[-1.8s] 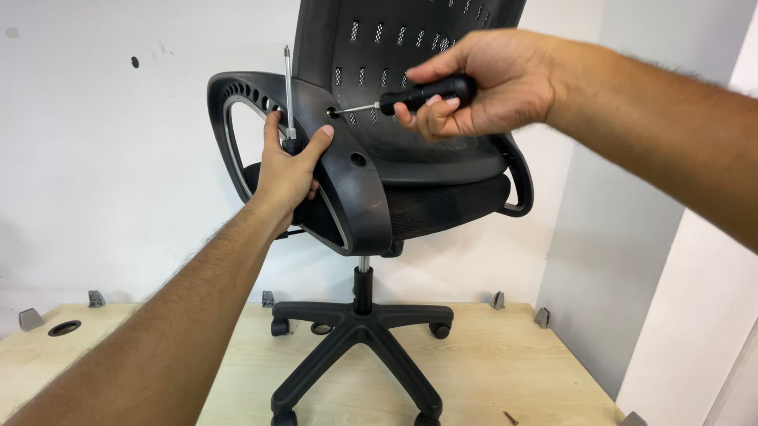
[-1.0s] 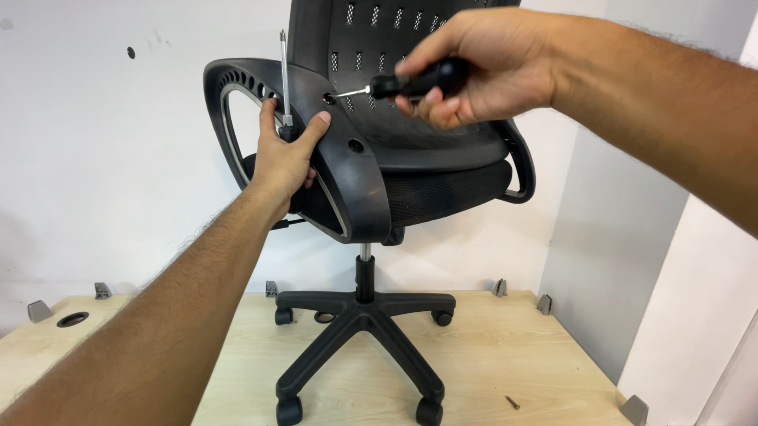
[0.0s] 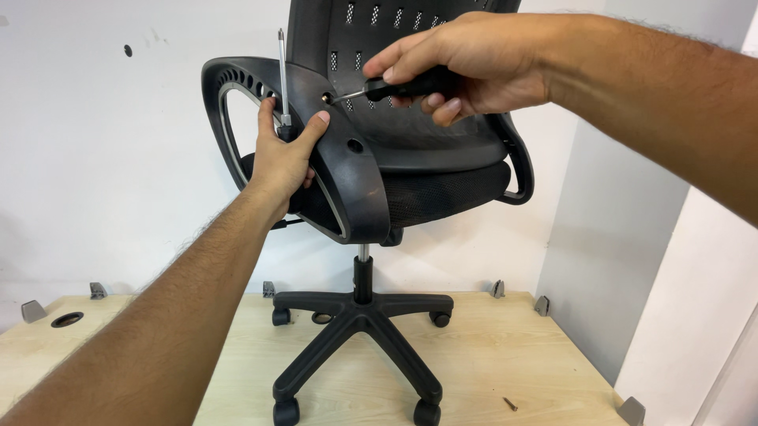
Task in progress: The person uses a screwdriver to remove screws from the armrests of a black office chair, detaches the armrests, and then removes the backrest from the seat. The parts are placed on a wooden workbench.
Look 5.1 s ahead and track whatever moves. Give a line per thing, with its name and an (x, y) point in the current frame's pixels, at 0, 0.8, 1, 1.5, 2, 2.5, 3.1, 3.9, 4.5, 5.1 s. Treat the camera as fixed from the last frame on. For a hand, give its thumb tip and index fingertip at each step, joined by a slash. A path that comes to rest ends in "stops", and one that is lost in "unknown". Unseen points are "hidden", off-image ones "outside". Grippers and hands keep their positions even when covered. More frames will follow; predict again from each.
black-handled screwdriver: (400, 86) (402, 86) (402, 89) (407, 95) (393, 78) (397, 71) (389, 94) (399, 87) (389, 86) (398, 82)
right hand: (392, 75)/(373, 72) (414, 102)/(401, 83) (424, 105)/(397, 76) (411, 81)/(415, 98) (431, 86)/(393, 61) (388, 32)/(392, 79) (392, 102)/(386, 84) (407, 76)/(403, 82) (404, 96)/(400, 74) (405, 97)/(381, 74)

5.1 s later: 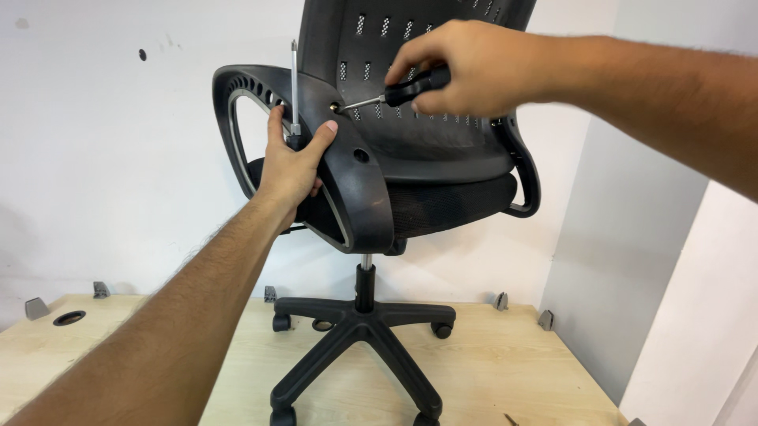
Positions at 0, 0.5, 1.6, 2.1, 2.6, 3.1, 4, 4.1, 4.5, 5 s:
black-handled screwdriver: (406, 90) (407, 104) (408, 105) (404, 98) (412, 88) (395, 97) (402, 102) (396, 104) (412, 94) (407, 106)
right hand: (413, 105)/(389, 81) (414, 105)/(407, 93) (416, 105)/(411, 96) (427, 116)/(425, 86) (410, 56)/(418, 88) (392, 113)/(393, 82) (426, 120)/(398, 92) (400, 120)/(403, 107) (409, 69)/(405, 98) (417, 130)/(421, 108)

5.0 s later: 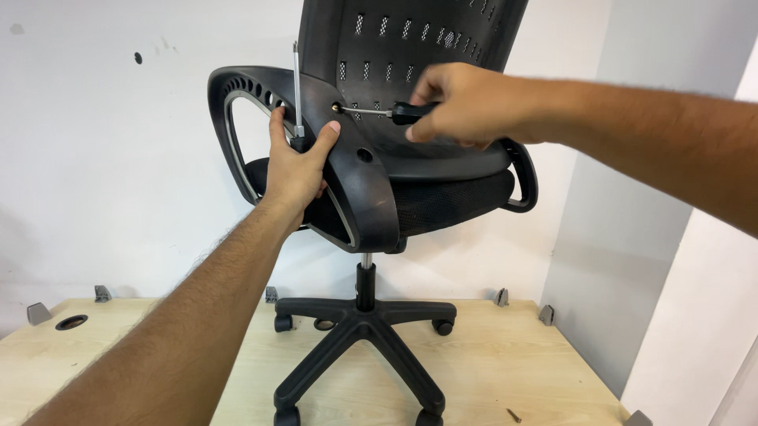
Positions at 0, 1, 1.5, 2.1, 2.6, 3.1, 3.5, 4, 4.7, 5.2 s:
black-handled screwdriver: (407, 112) (419, 107) (416, 98) (418, 99) (419, 103) (415, 97) (406, 101) (421, 96) (422, 102) (422, 103)
right hand: (418, 136)/(421, 114) (426, 93)/(431, 111) (427, 81)/(432, 99) (411, 92)/(426, 111) (421, 89)/(430, 108) (420, 88)/(427, 105) (403, 113)/(402, 82) (419, 74)/(424, 100) (417, 97)/(419, 112) (433, 83)/(438, 104)

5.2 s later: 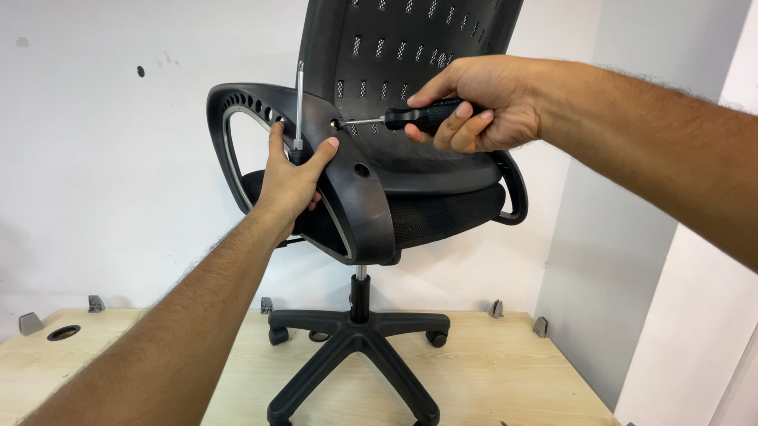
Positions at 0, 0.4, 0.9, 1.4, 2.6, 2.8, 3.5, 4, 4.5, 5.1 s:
black-handled screwdriver: (412, 117) (400, 112) (414, 121) (404, 129) (417, 127) (417, 119) (415, 128) (416, 124) (424, 127) (422, 122)
black-handled Phillips screwdriver: (297, 146) (301, 146) (285, 133) (284, 132) (287, 129) stops
left hand: (333, 146)/(273, 129) (339, 150)/(281, 127) (339, 146)/(282, 128) (339, 148)/(316, 143) (339, 146)/(309, 139) (339, 146)/(311, 141) (343, 145)/(314, 136) (344, 150)/(314, 139) (340, 145)/(305, 131) (340, 145)/(304, 133)
right hand: (422, 99)/(428, 118) (406, 123)/(395, 102) (414, 103)/(411, 128) (429, 155)/(411, 128) (401, 133)/(415, 151) (431, 99)/(423, 131) (406, 133)/(421, 143) (442, 144)/(426, 114) (425, 110)/(423, 137) (418, 114)/(420, 132)

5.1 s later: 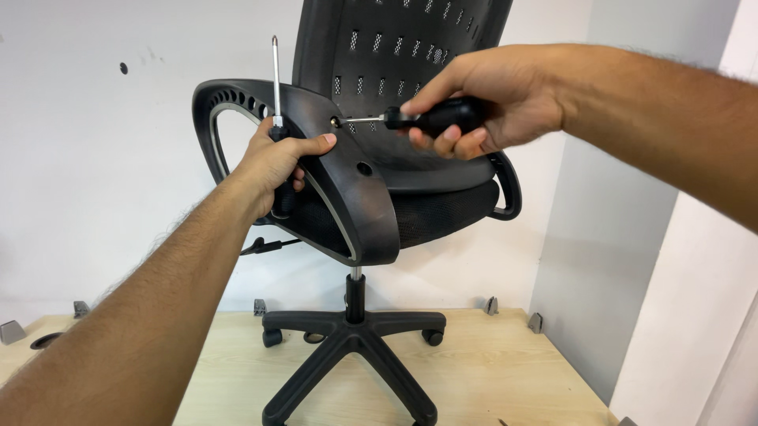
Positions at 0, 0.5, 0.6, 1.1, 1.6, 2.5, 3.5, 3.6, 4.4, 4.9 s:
left hand: (330, 143)/(293, 131) (330, 145)/(299, 136) (330, 143)/(300, 134) (336, 147)/(307, 137) (335, 144)/(307, 137) (336, 144)/(307, 134) stops
right hand: (409, 110)/(412, 129) (430, 145)/(412, 109) (416, 153)/(406, 111) (415, 129)/(424, 143) (416, 113)/(427, 129) (416, 107)/(423, 124) (409, 136)/(410, 118) (415, 107)/(416, 121) (441, 119)/(401, 104) (423, 100)/(419, 121)

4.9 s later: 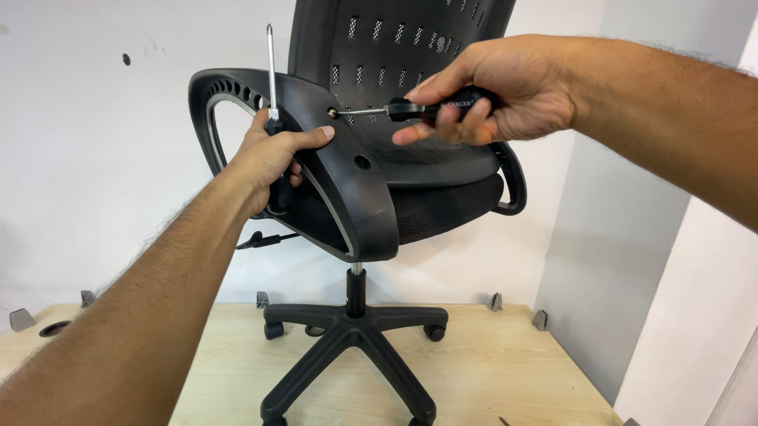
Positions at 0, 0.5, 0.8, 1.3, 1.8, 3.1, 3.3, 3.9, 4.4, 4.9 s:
black-handled screwdriver: (413, 109) (398, 106) (413, 106) (410, 102) (413, 100) (412, 110) (414, 103) (418, 113) stops
black-handled Phillips screwdriver: (274, 120) (276, 120) (274, 119) (284, 123) (279, 123) (286, 124) (286, 124) (288, 120) stops
left hand: (329, 135)/(296, 124) (329, 138)/(294, 125) (328, 135)/(297, 124) (335, 138)/(294, 123) (331, 137)/(300, 126) (338, 140)/(294, 123) (337, 138)/(298, 126) (338, 137)/(306, 124) (341, 141)/(290, 118) (343, 144)/(310, 126)
right hand: (420, 90)/(417, 112) (400, 127)/(390, 90) (419, 87)/(419, 107) (428, 116)/(402, 93) (426, 77)/(416, 104) (424, 112)/(416, 104) (431, 114)/(414, 97) (411, 102)/(406, 137) (425, 129)/(437, 116) (437, 127)/(439, 112)

